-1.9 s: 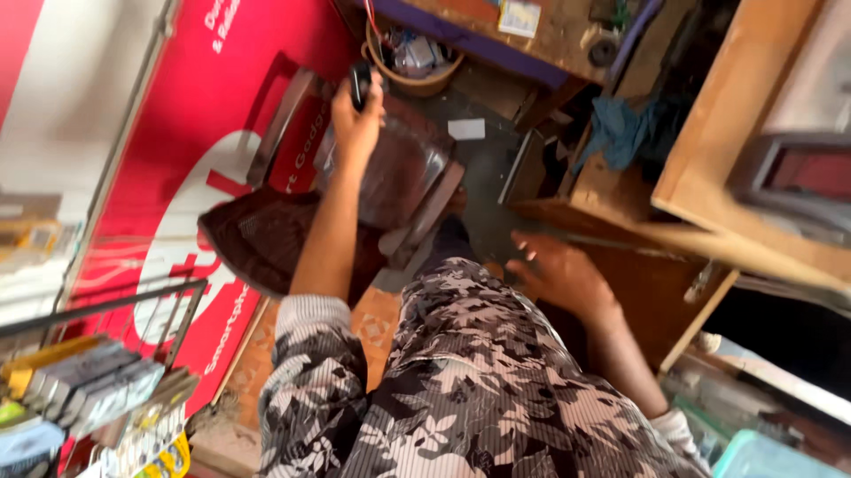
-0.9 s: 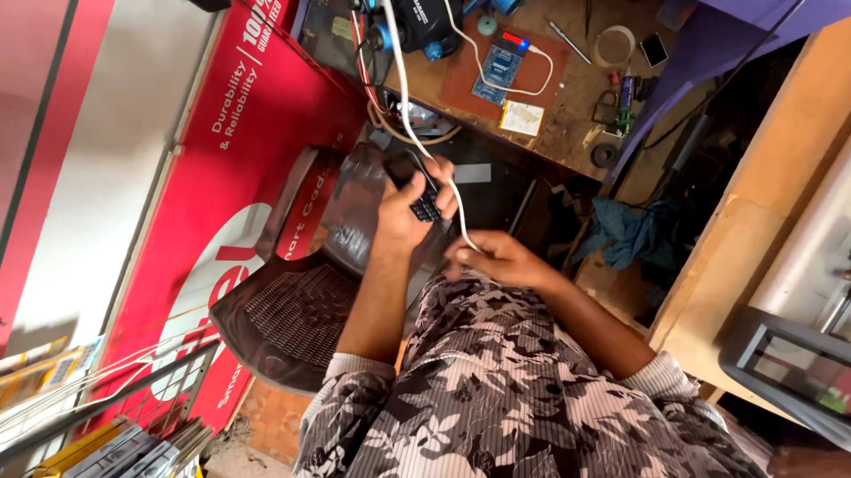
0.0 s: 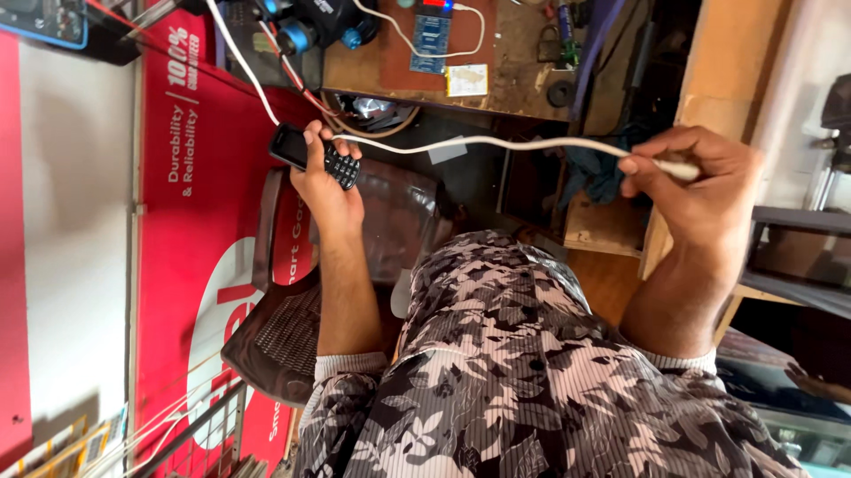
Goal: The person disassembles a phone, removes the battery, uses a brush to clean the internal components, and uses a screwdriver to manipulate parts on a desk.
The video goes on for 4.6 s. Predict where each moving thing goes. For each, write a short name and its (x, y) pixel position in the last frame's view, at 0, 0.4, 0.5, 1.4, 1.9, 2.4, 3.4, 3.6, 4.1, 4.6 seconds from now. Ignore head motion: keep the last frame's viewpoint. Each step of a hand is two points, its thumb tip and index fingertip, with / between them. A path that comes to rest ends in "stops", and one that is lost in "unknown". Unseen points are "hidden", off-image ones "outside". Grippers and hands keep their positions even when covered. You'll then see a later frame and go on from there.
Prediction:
black keypad phone: (315, 157) (397, 135) (465, 115) (509, 100) (493, 91) (515, 94) (676, 404) (651, 453) outside outside
white charging cable: (439, 143) (500, 110) (502, 89) (566, 135) (555, 130) (548, 145) (519, 79) stops
left hand: (308, 134)/(321, 126) (392, 114)/(363, 78) (458, 102)/(439, 61) (516, 104)/(479, 53) (477, 89)/(477, 56) (507, 96)/(501, 46) (678, 418)/(726, 379) (627, 452)/(666, 417) outside outside
right hand: (635, 159)/(642, 150) (587, 180)/(577, 162) (536, 189)/(544, 176) (541, 185)/(551, 168) (553, 199)/(564, 190) (529, 243)/(543, 196) (633, 409)/(657, 410) outside outside outside

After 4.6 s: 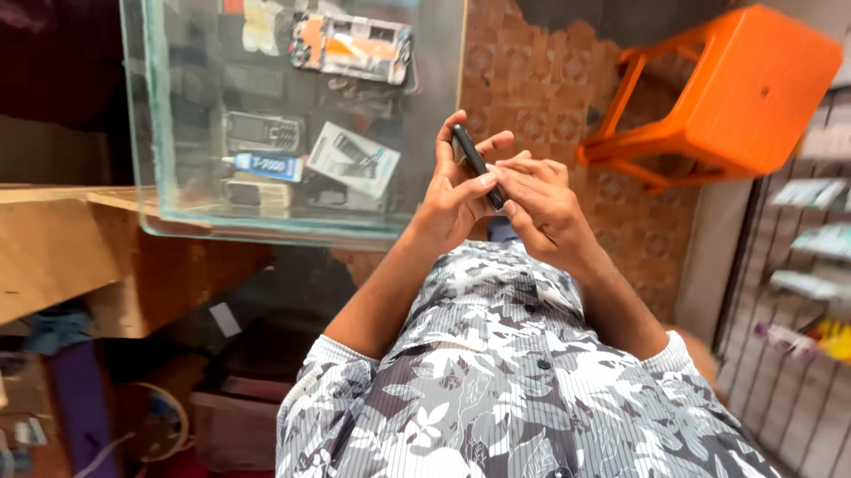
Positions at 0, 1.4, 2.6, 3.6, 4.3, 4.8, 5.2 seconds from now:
black keypad phone: (477, 167) outside outside outside outside outside outside
left hand: (490, 180)/(460, 116) outside outside outside outside outside outside
right hand: (512, 210)/(494, 178) outside outside outside outside stops

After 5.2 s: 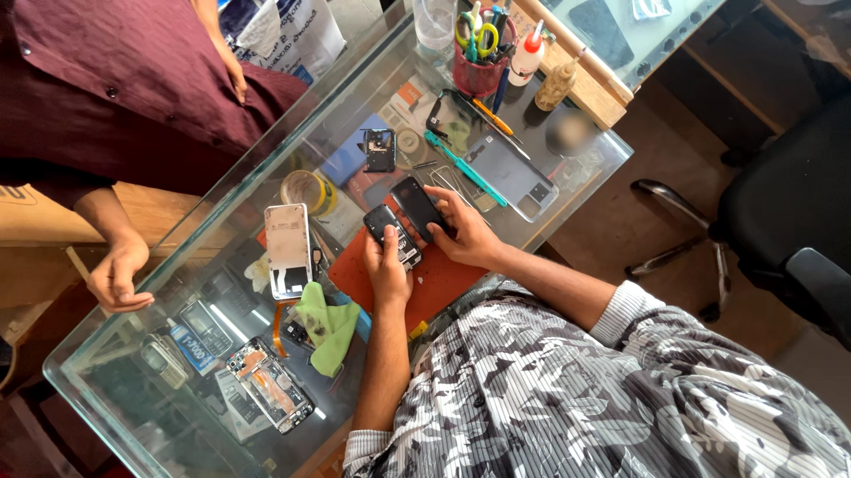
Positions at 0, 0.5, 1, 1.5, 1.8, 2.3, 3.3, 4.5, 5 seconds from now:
black keypad phone: (392, 236) (315, 213) (310, 208) (308, 218) (311, 220) (313, 219) (342, 206) (339, 206) (342, 215)
black phone back cover: (422, 208) (409, 246) (388, 237) (384, 236) (386, 234) (388, 233) (411, 232) stops
black and white phone battery: (402, 247) (323, 209) (318, 202) (319, 204) (320, 209) (324, 208) (341, 199) hidden (357, 205)
left hand: (389, 227)/(392, 216) (286, 226)/(284, 207) (285, 227)/(278, 205) (314, 223)/(268, 220) (316, 229)/(274, 223) (313, 222)/(274, 217) (301, 218)/(317, 199) (325, 209)/(309, 200) (340, 222)/(295, 197)
right hand: (432, 228)/(429, 186) (441, 242)/(404, 210) (412, 240)/(356, 190) (418, 237)/(357, 179) (414, 234)/(358, 176) (415, 233)/(359, 175) (438, 230)/(395, 200) (434, 231)/(392, 180) (435, 232)/(398, 188)

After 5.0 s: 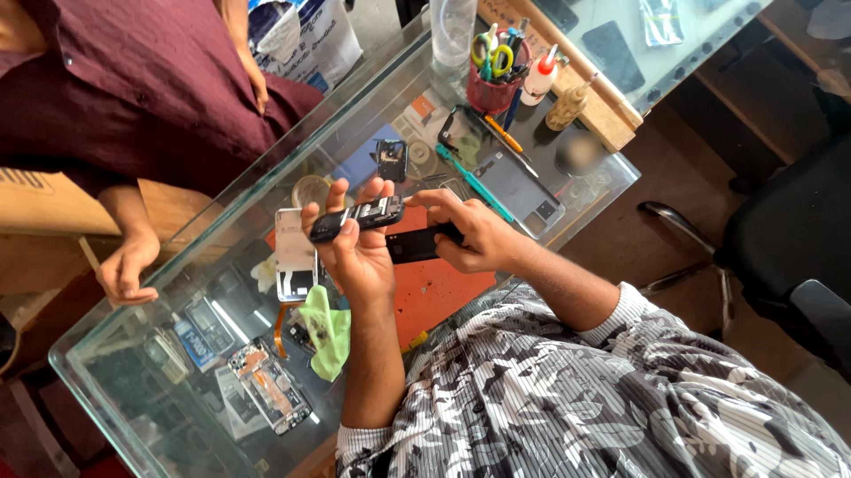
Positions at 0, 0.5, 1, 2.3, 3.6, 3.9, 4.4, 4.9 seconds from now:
black keypad phone: (356, 219) (360, 215) (358, 228) (390, 228) (369, 234) (367, 242) (374, 246) (379, 251)
black phone back cover: (422, 244) (422, 240) (435, 181) (391, 156) stops
black and white phone battery: (371, 210) (374, 215) (370, 237) (400, 238) (432, 227) stops
orange screwdriver with black cap: (503, 134) (503, 134) (503, 134) (503, 134) (503, 134) (507, 129) (531, 131) (475, 183)
left hand: (354, 225)/(312, 200) (353, 216)/(314, 187) (330, 221)/(337, 194) (356, 216)/(380, 186) (358, 247)/(331, 222) (366, 256)/(329, 231) (358, 258)/(342, 236) (379, 251)/(360, 218)
right hand: (446, 239)/(412, 195) (446, 237)/(416, 213) (457, 189)/(448, 159) (417, 262)/(393, 218) (529, 129)/(529, 120) (547, 145)/(545, 139) (554, 144)/(558, 135) (499, 193)/(506, 187)

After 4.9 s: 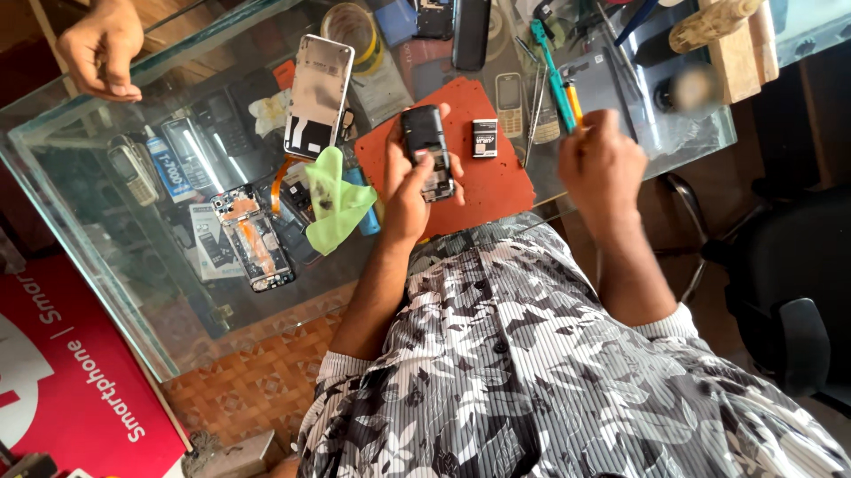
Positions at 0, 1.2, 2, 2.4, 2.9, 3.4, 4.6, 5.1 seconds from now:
black keypad phone: (427, 153) (407, 151) (384, 150) (411, 146) (445, 146) (444, 141) (472, 136) (461, 124)
orange screwdriver with black cap: (574, 106) (475, 99) (500, 106) (481, 138) (454, 169) (456, 169) (480, 159) (582, 88)
small red SIM card: hidden hidden hidden (424, 152) hidden hidden hidden (539, 105)
left hand: (430, 154)/(415, 104) (417, 161)/(400, 108) (403, 149)/(380, 115) (390, 144)/(406, 107) (408, 146)/(442, 101) (405, 143)/(443, 97) (426, 128)/(471, 96) (430, 114)/(452, 90)
right hand: (577, 127)/(587, 123) (488, 121)/(496, 108) (507, 130)/(506, 121) (472, 162)/(481, 124) (462, 172)/(450, 143) (464, 171)/(453, 146) (479, 162)/(472, 146) (543, 102)/(534, 108)

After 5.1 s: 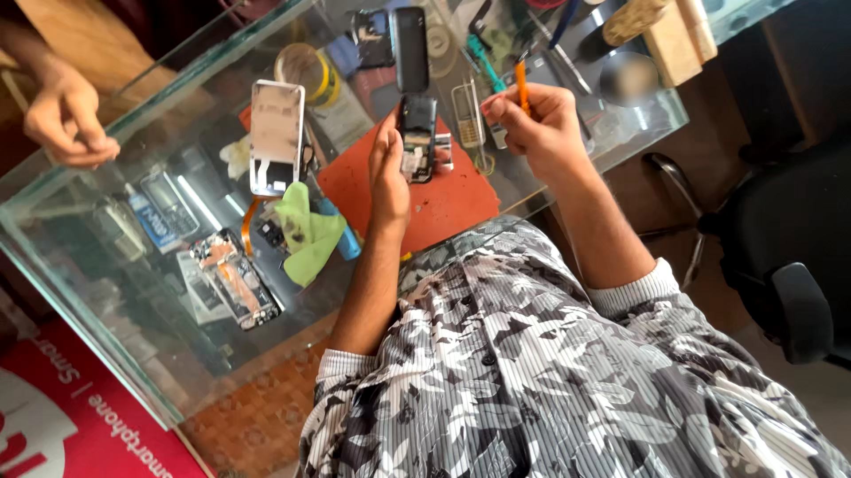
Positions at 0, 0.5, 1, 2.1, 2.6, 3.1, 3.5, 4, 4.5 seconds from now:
black keypad phone: (416, 138) (422, 140) (421, 144) (396, 155) (357, 177) stops
orange screwdriver with black cap: (523, 88) (434, 156) (463, 131) (441, 152) (483, 120) (478, 137) (481, 138) (483, 131) (483, 132)
small red SIM card: (495, 108) hidden hidden hidden (449, 147) (459, 140) (465, 146) stops
left hand: (391, 132)/(412, 105) (391, 145)/(408, 102) (407, 140)/(413, 104) (382, 152)/(375, 127) (436, 165)/(425, 147) (453, 150)/(454, 143) (458, 152)/(461, 146) (454, 159)/(456, 143) (459, 156)/(463, 138)
right hand: (497, 104)/(490, 111) (443, 159)/(429, 137) (454, 134)/(450, 116) (440, 158)/(447, 149) (460, 135)/(458, 143) (471, 147)/(474, 140) (473, 149)/(484, 139) (470, 148)/(473, 138) (474, 151)/(474, 144)

